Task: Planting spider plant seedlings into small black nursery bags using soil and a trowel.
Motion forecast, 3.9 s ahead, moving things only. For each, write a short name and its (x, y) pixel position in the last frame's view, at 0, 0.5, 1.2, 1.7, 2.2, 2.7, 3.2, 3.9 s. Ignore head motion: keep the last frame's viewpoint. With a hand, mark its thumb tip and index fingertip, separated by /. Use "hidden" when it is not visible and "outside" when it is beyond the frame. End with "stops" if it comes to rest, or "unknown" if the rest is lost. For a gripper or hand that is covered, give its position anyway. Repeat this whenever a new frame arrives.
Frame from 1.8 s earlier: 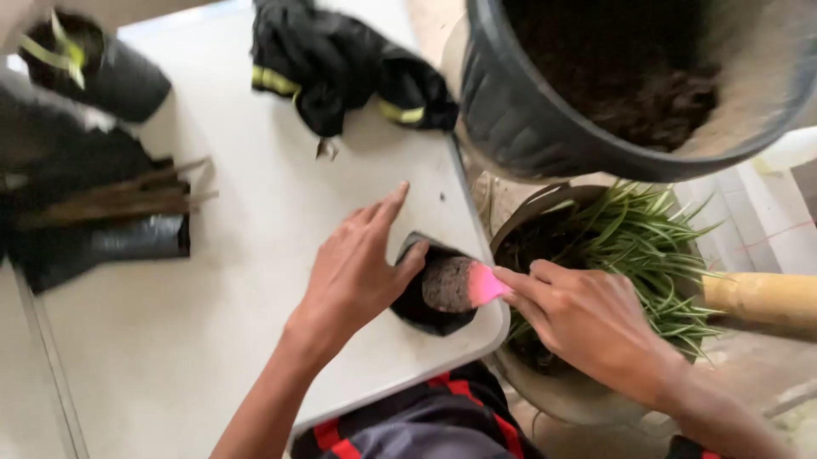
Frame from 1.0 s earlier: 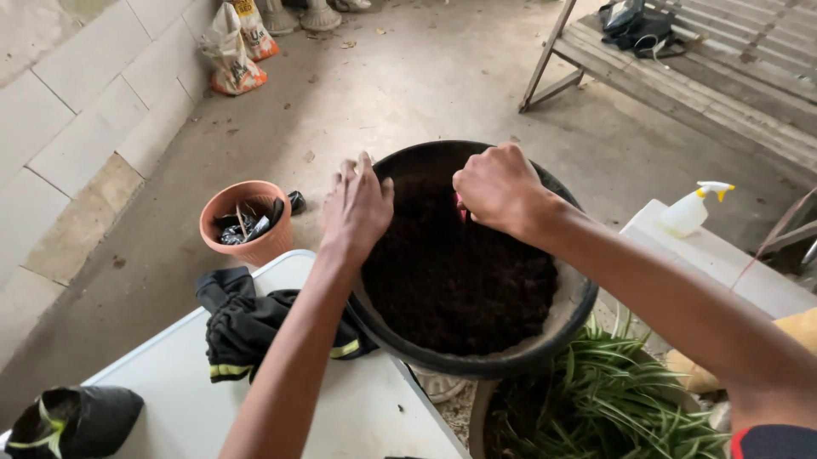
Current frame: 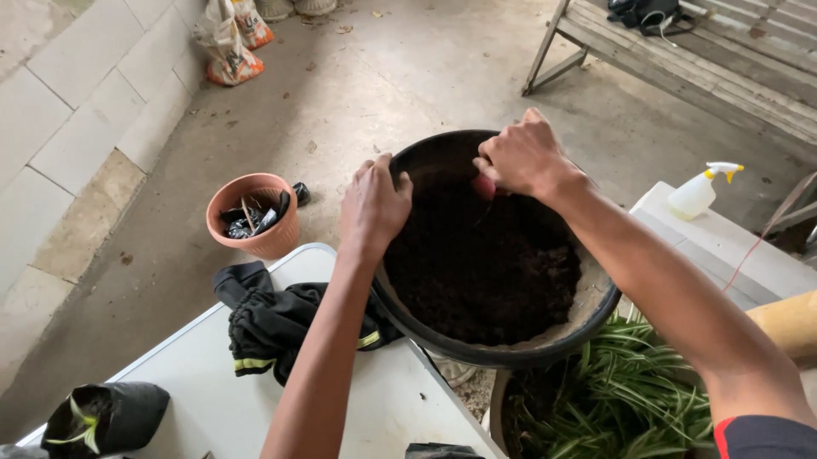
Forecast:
pink hand trowel with soil-covered blade: (484, 187) (485, 185) (460, 218) (462, 191) (450, 243) (480, 222) (541, 240) outside
small open black nursery bag: (440, 453) (440, 453) (440, 453) (440, 453) (440, 453) (440, 453) (440, 453) outside
left hand: (406, 176)/(388, 161) (400, 173)/(388, 160) (401, 175)/(388, 158) (403, 177)/(387, 161) (402, 176)/(389, 159) (385, 175)/(395, 150) (404, 343)/(414, 311) outside
right hand: (478, 164)/(488, 164) (476, 164)/(490, 162) (466, 211)/(463, 204) (468, 189)/(474, 183) (451, 236)/(461, 235) (494, 220)/(485, 208) (574, 251)/(557, 221) outside

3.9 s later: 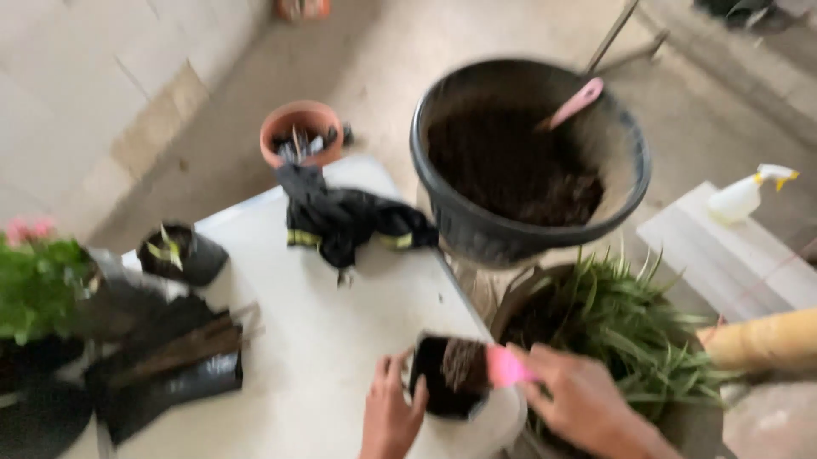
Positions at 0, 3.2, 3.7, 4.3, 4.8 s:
pink hand trowel with soil-covered blade: (495, 366) (463, 380) (548, 203) (509, 141) (506, 139)
small open black nursery bag: (448, 379) (437, 368) (442, 316) stops
left hand: (421, 379)/(412, 347) (405, 368)/(397, 337) (407, 154)/(396, 113) (457, 115)/(443, 81) (454, 113)/(441, 85)
right hand: (520, 385)/(507, 350) (476, 393)/(472, 368) (591, 215)/(581, 189) (519, 139)/(529, 131) (516, 135)/(517, 131)

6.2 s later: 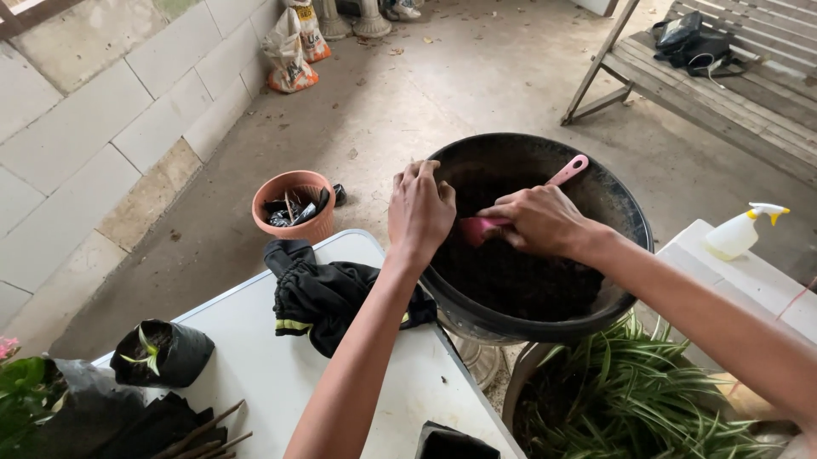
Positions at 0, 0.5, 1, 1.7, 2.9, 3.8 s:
pink hand trowel with soil-covered blade: (474, 229) (484, 203) (493, 183) (556, 260) outside outside
small open black nursery bag: (456, 444) (456, 444) (456, 444) (456, 444) outside outside
left hand: (442, 184)/(437, 165) (430, 175)/(433, 161) (422, 163)/(430, 158) (401, 365)/(402, 343) outside/(416, 445) outside/(417, 449)
right hand: (494, 230)/(490, 219) (503, 203)/(498, 191) (511, 186)/(505, 172) (586, 275)/(570, 241) outside outside/(510, 452)

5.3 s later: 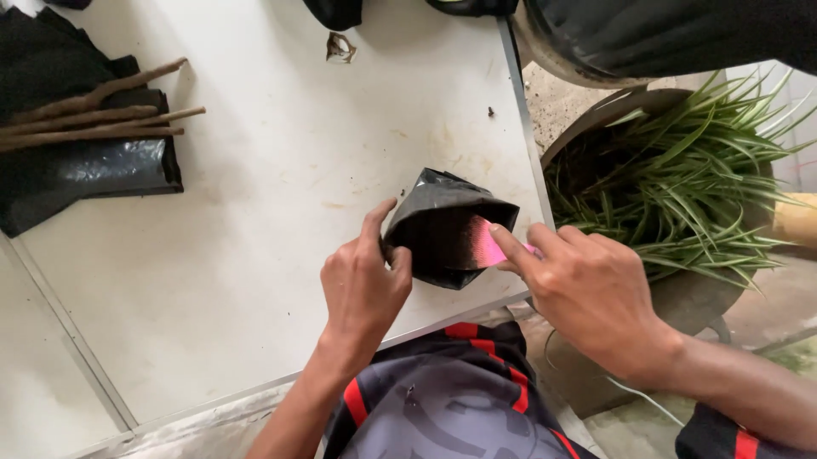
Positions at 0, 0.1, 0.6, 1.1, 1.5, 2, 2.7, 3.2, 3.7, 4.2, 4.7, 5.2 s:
pink hand trowel with soil-covered blade: (480, 242) (480, 242) (462, 232) (457, 246) (470, 240) (489, 235) (491, 229) (670, 207) outside outside outside outside
small open black nursery bag: (447, 229) (447, 231) (449, 230) (452, 236) (457, 246) (474, 248) (465, 235) (463, 214) stops
left hand: (389, 253)/(390, 204) (384, 248)/(390, 208) (391, 245)/(402, 198) (397, 248)/(413, 200) (405, 251)/(414, 201) (445, 219)/(438, 164) (447, 188)/(453, 172) (528, 21)/outside outside outside outside outside
right hand: (523, 254)/(491, 226) (535, 252)/(493, 226) (494, 243)/(470, 214) (510, 260)/(468, 227) (490, 255)/(480, 213) (499, 253)/(503, 215) (515, 253)/(507, 212) (745, 245)/(741, 159) outside outside outside outside

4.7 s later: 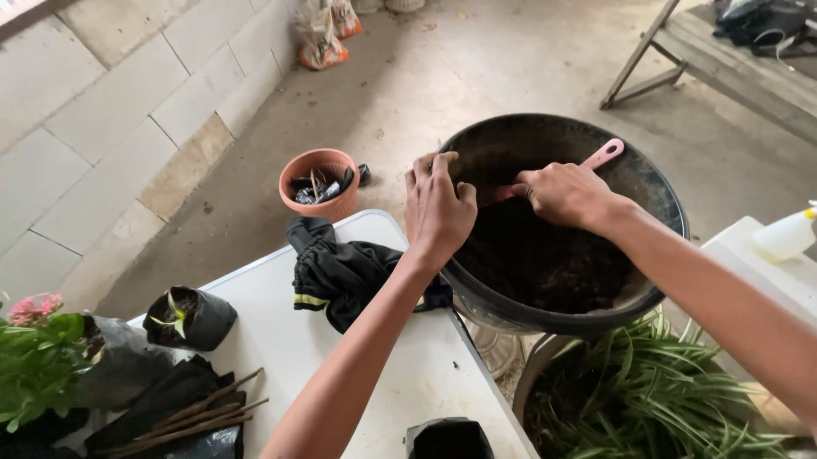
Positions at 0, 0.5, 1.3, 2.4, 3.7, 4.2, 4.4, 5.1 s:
pink hand trowel with soil-covered blade: (502, 194) (524, 180) (510, 186) (509, 186) (508, 175) (554, 189) (571, 262) (509, 455)
small open black nursery bag: (448, 441) (448, 441) (448, 441) (448, 441) (448, 441) (448, 441) (448, 441) outside
left hand: (460, 189)/(454, 159) (455, 177)/(441, 156) (454, 176)/(434, 152) (454, 178)/(436, 155) (441, 155)/(436, 156) (411, 346)/(407, 314) (420, 454)/(409, 413) outside/(415, 451)
right hand: (521, 185)/(530, 194) (543, 185)/(530, 174) (536, 185)/(519, 172) (518, 184)/(519, 183) (529, 170)/(518, 163) (585, 199)/(572, 181) (606, 277)/(581, 243) outside/(523, 430)

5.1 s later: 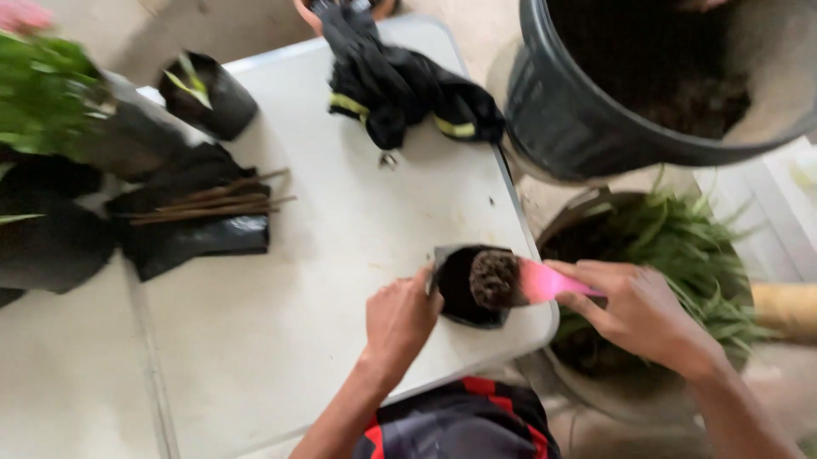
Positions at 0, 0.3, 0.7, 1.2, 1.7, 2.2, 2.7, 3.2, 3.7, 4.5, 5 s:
pink hand trowel with soil-covered blade: (531, 280) (519, 289) (497, 292) (506, 287) (498, 281) (517, 289) (517, 314) (512, 275) (497, 293) (512, 277) (533, 281)
left hand: (438, 293)/(432, 269) (446, 272)/(437, 245) (440, 266)/(438, 243) (445, 258)/(451, 238) (440, 259)/(446, 242) (445, 289)/(446, 245) (504, 274)/(523, 277) (463, 248)/(449, 263) (453, 263)/(450, 260) (478, 349)/(434, 261) (458, 342)/(416, 240)
right hand: (562, 300)/(551, 263) (552, 306)/(540, 273) (542, 284)/(526, 275) (541, 301)/(515, 270) (525, 302)/(510, 269) (563, 303)/(522, 273) (556, 329)/(537, 299) (560, 300)/(534, 266) (537, 314)/(506, 280) (565, 300)/(520, 264) (579, 301)/(560, 266)

